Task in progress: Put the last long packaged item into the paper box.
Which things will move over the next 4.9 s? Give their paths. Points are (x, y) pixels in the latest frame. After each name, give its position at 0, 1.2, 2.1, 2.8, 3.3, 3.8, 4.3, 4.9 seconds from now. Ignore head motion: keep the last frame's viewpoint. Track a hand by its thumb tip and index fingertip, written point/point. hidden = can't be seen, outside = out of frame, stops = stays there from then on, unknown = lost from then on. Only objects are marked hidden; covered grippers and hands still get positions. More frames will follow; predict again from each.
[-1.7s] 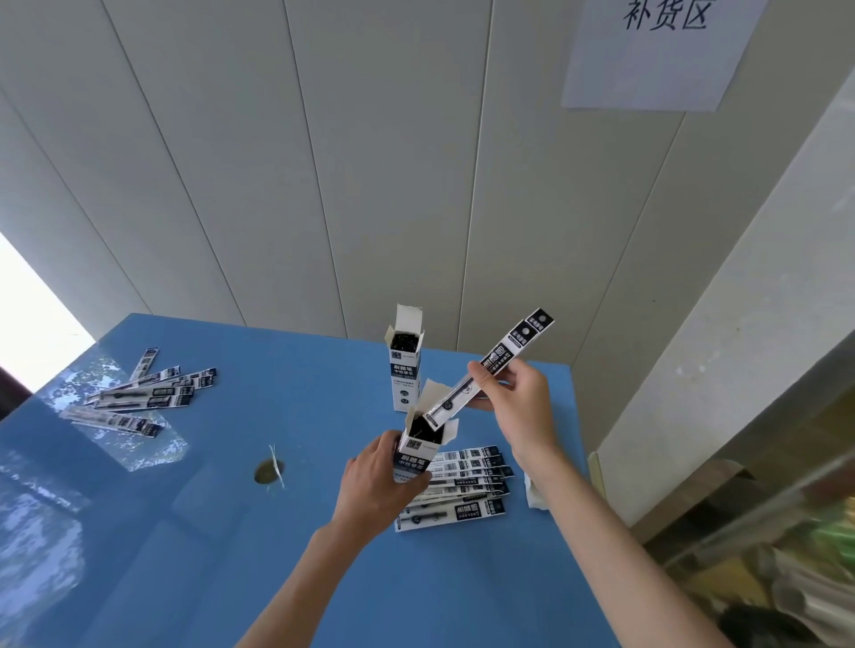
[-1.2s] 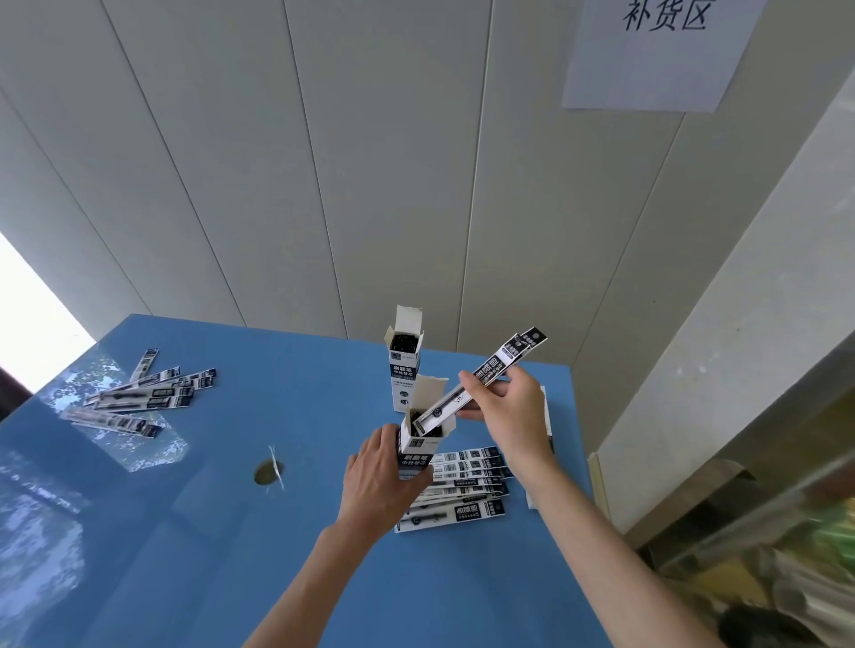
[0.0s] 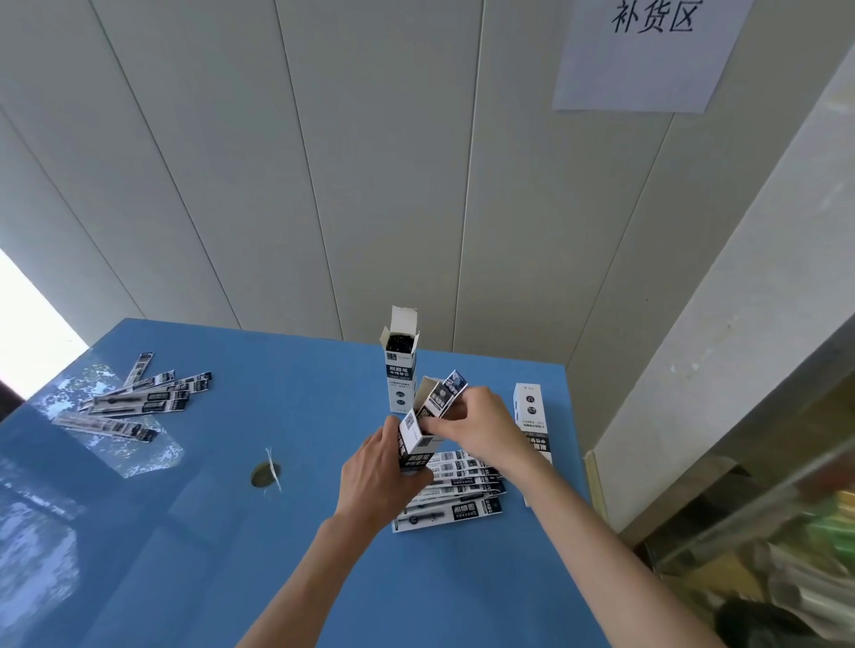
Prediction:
black-and-white paper box: (415, 442) (376, 424) (346, 383) stops
black-and-white paper box: (533, 430) (533, 430) (533, 430) (533, 430) (533, 430) (539, 430) (486, 400) (362, 436)
left hand: (424, 465)/(400, 443) (391, 446)/(366, 413) (365, 397)/(344, 380) (412, 447)/(396, 421) (498, 443)/(531, 405) (494, 456)/(529, 434) (485, 421)/(461, 399) (375, 454)/(356, 431)
right hand: (418, 420)/(430, 416) (436, 413)/(431, 410) (492, 434)/(490, 419) (536, 440)/(532, 420) (583, 455)/(580, 430) (600, 454)/(597, 429) (559, 443)/(553, 421) (460, 476)/(455, 458)

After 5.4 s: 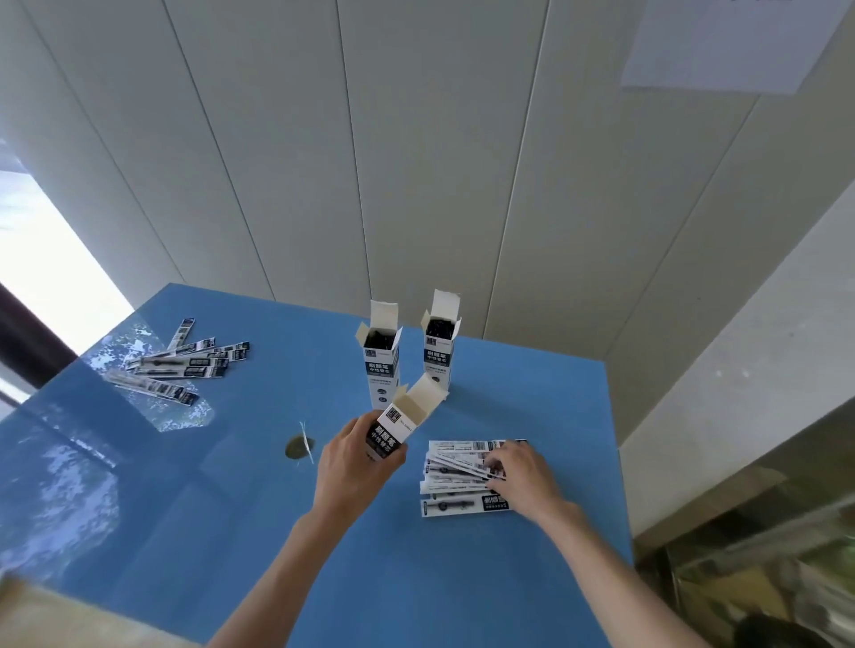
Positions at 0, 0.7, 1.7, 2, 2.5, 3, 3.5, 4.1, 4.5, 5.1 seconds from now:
black-and-white paper box: (393, 428) (409, 432) (431, 437) (437, 438) (442, 441) (453, 441) (452, 434) (429, 436) (403, 443) (404, 442)
long pen refill packets: (470, 468) (483, 461) (516, 461) (519, 460) (553, 399) (544, 387) (519, 392) (459, 420) hidden hidden
left hand: (402, 444)/(388, 418) (417, 451)/(406, 422) (441, 455)/(428, 432) (447, 456)/(433, 431) (453, 460)/(440, 428) (467, 464)/(453, 427) (471, 454)/(453, 419) (445, 459)/(427, 421) (420, 461)/(401, 429) (418, 458)/(401, 427)
right hand: (486, 479)/(483, 460) (501, 468)/(493, 462) (547, 481)/(502, 466) (529, 485)/(505, 459) (558, 381)/(556, 405) (559, 364)/(552, 383) (517, 379)/(519, 400) (495, 435)/(494, 435) (475, 477)/(482, 454) (495, 475)/(491, 476)

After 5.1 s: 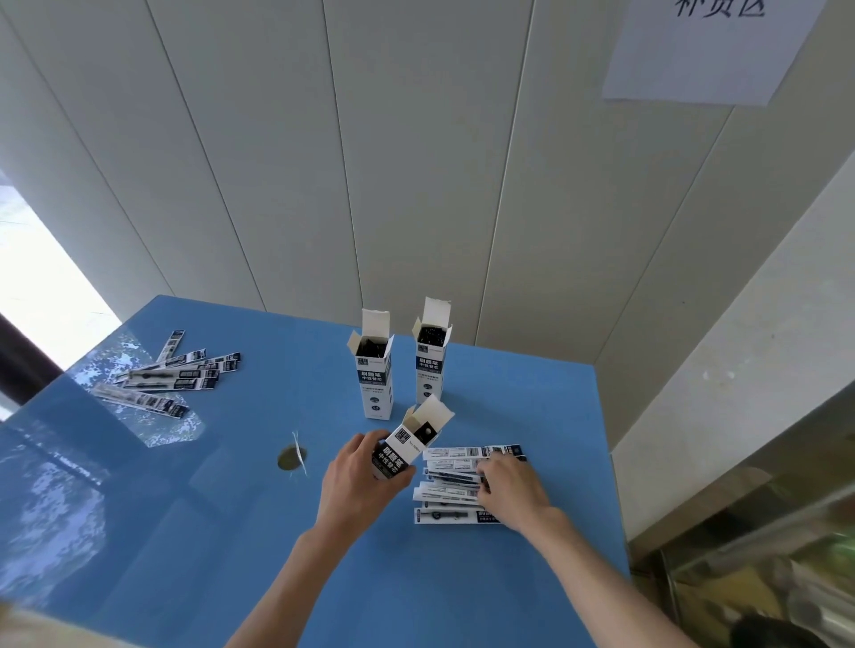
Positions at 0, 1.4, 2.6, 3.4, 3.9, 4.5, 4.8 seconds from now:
black-and-white paper box: (398, 450) (431, 455) (430, 453) (389, 460) (399, 456) (421, 453) (434, 456)
long pen refill packets: (465, 477) (531, 421) hidden hidden hidden hidden hidden
long pen refill packets: hidden (492, 502) (492, 502) (468, 493) (473, 479) (510, 457) (537, 444)
left hand: (412, 466)/(394, 435) (443, 472)/(427, 439) (444, 471)/(425, 437) (402, 475)/(382, 446) (413, 471)/(393, 442) (435, 469)/(418, 439) (446, 475)/(430, 442)
right hand: (488, 481)/(486, 483) (522, 425)/(523, 434) (494, 417)/(496, 417) (475, 505)/(476, 495) (497, 486)/(486, 483) (515, 468)/(497, 449) (527, 436)/(534, 455)

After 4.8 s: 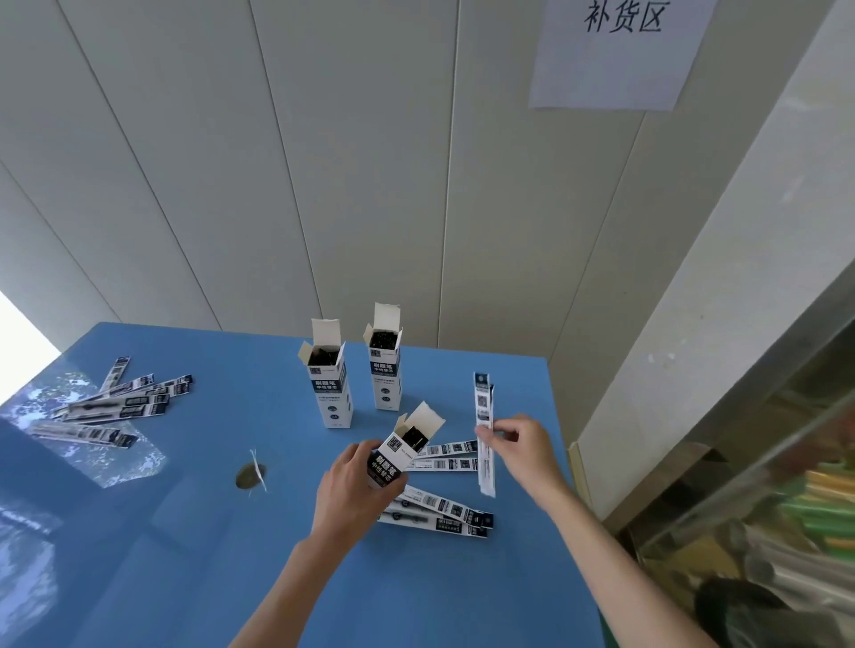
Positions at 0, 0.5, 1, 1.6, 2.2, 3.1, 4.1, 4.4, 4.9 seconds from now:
black-and-white paper box: (391, 457) (406, 458) (402, 453) (375, 457) (353, 464) (365, 459) (406, 457) (400, 453) (376, 461)
long pen refill packets: (485, 433) (487, 388) (451, 406) hidden hidden hidden hidden hidden hidden
long pen refill packets: (445, 506) (445, 506) (445, 506) (445, 506) (414, 500) (440, 463) (469, 387) (431, 403) hidden
left hand: (404, 473)/(387, 443) (418, 473)/(403, 442) (416, 470)/(396, 437) (389, 471)/(369, 442) (367, 479)/(346, 451) (379, 472)/(361, 446) (421, 471)/(403, 438) (416, 469)/(397, 437) (391, 474)/(371, 445)
right hand: (478, 427)/(485, 445) (487, 379)/(485, 388) (443, 409)/(446, 418) (437, 473)/(437, 471) (429, 506)/(433, 497) (469, 459)/(440, 455) (461, 385)/(465, 391) (434, 402)/(436, 409) (430, 483)/(434, 479)

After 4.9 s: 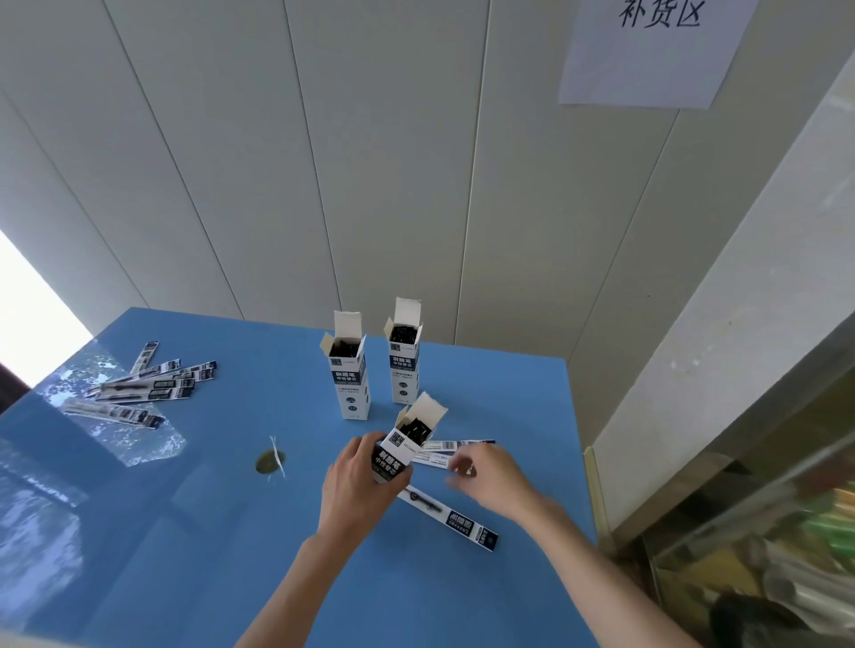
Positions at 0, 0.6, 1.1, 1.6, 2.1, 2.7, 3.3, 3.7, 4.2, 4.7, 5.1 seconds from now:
black-and-white paper box: (394, 453) (373, 456) (374, 453) (380, 453) (395, 451) (420, 449) (432, 449) (441, 448) (441, 444) (445, 440) (461, 413)
small bunch of pen refill packets: (446, 460) (429, 460) (425, 458) (439, 460) (469, 455) (514, 439) (554, 371) (550, 371) (537, 384) (513, 407) hidden
left hand: (408, 467)/(390, 437) (384, 470)/(362, 441) (384, 466)/(366, 438) (394, 465)/(374, 436) (409, 465)/(389, 435) (435, 463)/(418, 434) (446, 462)/(429, 430) (460, 464)/(444, 428) (463, 459)/(447, 419) (466, 457)/(448, 421) (493, 423)/(465, 403)
right hand: (446, 478)/(451, 474) (443, 491)/(455, 449) (447, 482)/(455, 449) (463, 474)/(461, 468) (488, 467)/(461, 464) (499, 447)/(498, 446) (530, 364)/(529, 378) (513, 365)/(516, 387) (477, 390)/(487, 414) (479, 408)/(477, 414) (512, 392)/(513, 385)

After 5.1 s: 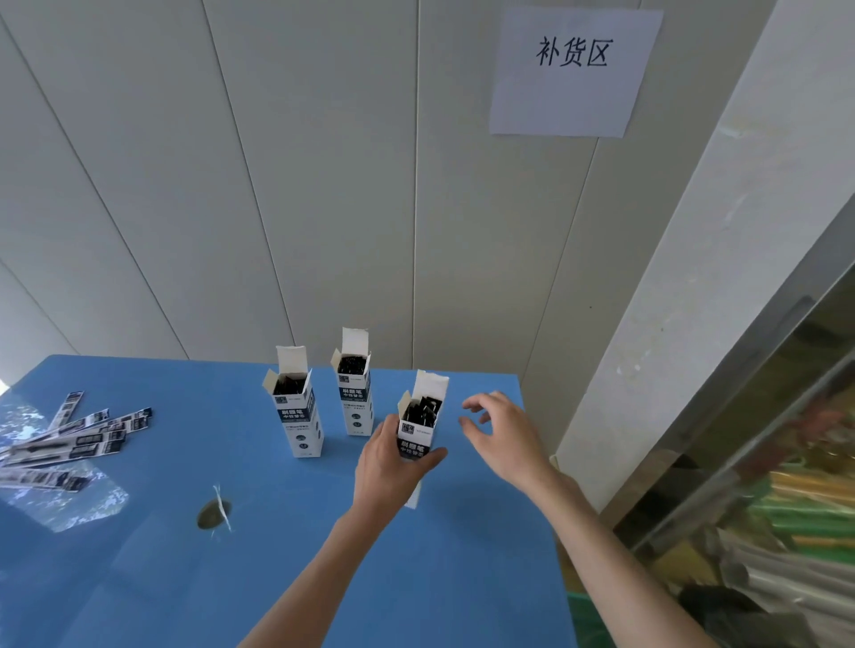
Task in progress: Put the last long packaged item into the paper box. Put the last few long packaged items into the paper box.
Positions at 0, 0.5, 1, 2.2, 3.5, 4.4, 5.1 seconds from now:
large bunch of pen refill packets: (64, 446) (64, 446) (64, 446) (64, 446) (67, 444) (76, 466) outside
left hand: (444, 450)/(415, 432) (459, 445)/(424, 419) (393, 415)/(373, 379) outside (10, 479)/(22, 429) (49, 472)/(61, 456) outside
right hand: (461, 417)/(462, 410) (478, 423)/(477, 412) (443, 391)/(439, 380) outside (66, 450)/(93, 431) (86, 458)/(113, 444) (41, 444)/(63, 432)

